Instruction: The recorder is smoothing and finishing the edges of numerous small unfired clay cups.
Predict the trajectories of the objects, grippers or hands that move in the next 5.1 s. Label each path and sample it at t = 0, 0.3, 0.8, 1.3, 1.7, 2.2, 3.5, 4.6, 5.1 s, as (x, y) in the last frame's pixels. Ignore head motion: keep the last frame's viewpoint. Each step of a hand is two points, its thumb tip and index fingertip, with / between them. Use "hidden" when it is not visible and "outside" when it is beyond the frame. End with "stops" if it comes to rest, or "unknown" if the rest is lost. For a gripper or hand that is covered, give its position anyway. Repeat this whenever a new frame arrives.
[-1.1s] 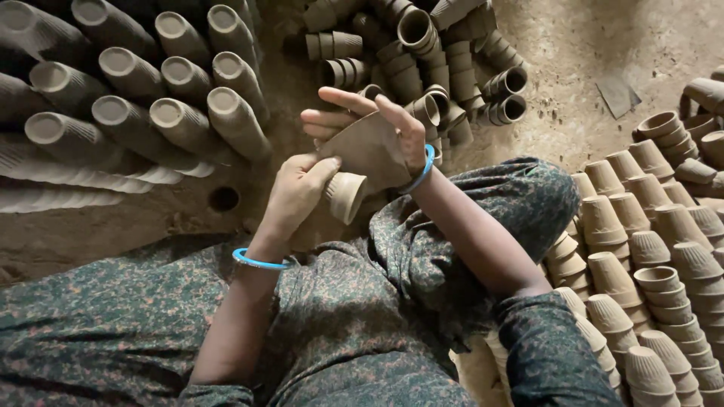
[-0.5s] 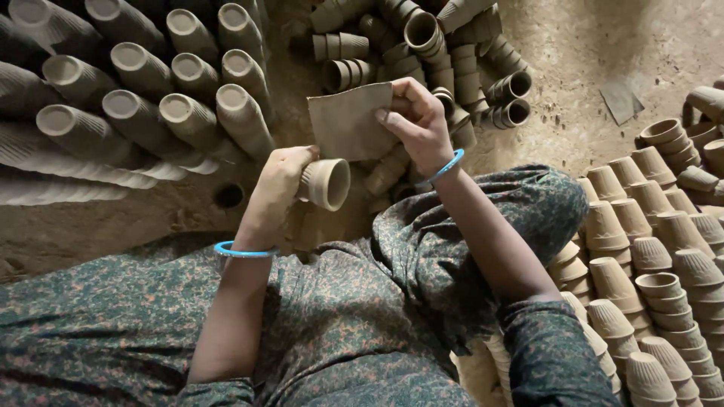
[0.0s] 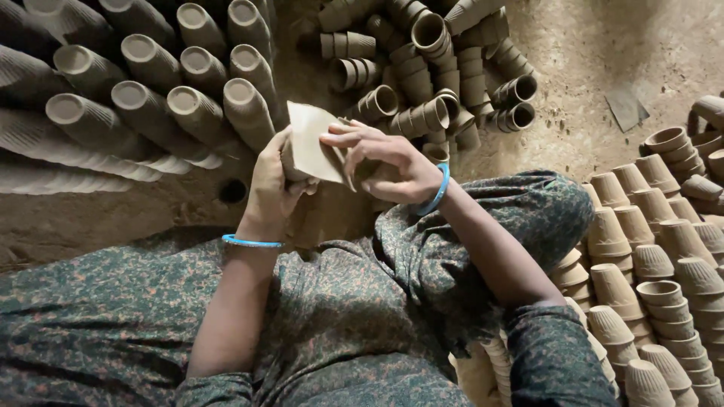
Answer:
small ribbed clay cup: (299, 165) (313, 172) (328, 166) (325, 167) (331, 165) (344, 176) (315, 151) (328, 151) (337, 153)
sandpaper sheet: (318, 144) (329, 174) (341, 177) (344, 175) (346, 172) (360, 173) (342, 131) (342, 127) (375, 103)
left hand: (289, 128)/(315, 135) (312, 146)/(330, 152) (306, 154)/(306, 160) (303, 149)/(305, 161) (308, 152)/(308, 153) (311, 153)/(310, 163) (314, 142)/(316, 138) (325, 149)/(338, 128) (339, 169)/(335, 129)
right hand: (367, 183)/(354, 176) (320, 203)/(309, 136) (316, 170)/(315, 147) (314, 185)/(318, 143) (321, 183)/(317, 144) (334, 141)/(317, 169) (313, 168)/(321, 98) (306, 163)/(325, 94) (356, 102)/(379, 59)

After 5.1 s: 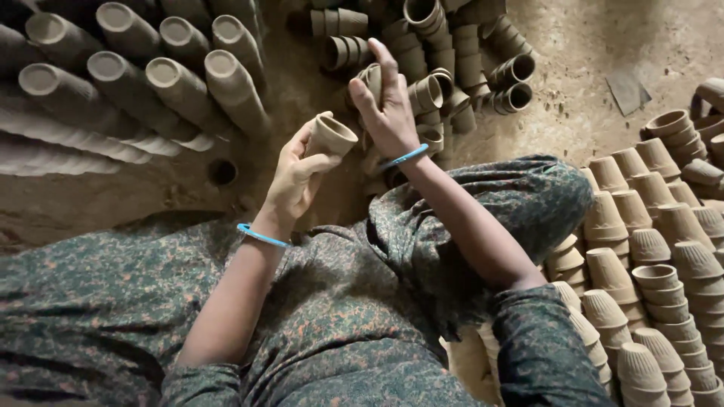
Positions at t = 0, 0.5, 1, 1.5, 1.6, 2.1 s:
small ribbed clay cup: (330, 138) (302, 140) (304, 155) stops
sandpaper sheet: (372, 88) (392, 82) (384, 90) stops
left hand: (334, 157)/(330, 116) (312, 145)/(295, 120) (307, 167)/(305, 152) (248, 172)/(234, 156) (243, 180)/(220, 165) (252, 170)/(217, 154)
right hand: (352, 87)/(377, 42) (366, 85)/(394, 35) (359, 93)/(382, 42) (359, 91)/(382, 37) (360, 93)/(382, 39) (360, 96)/(381, 45)

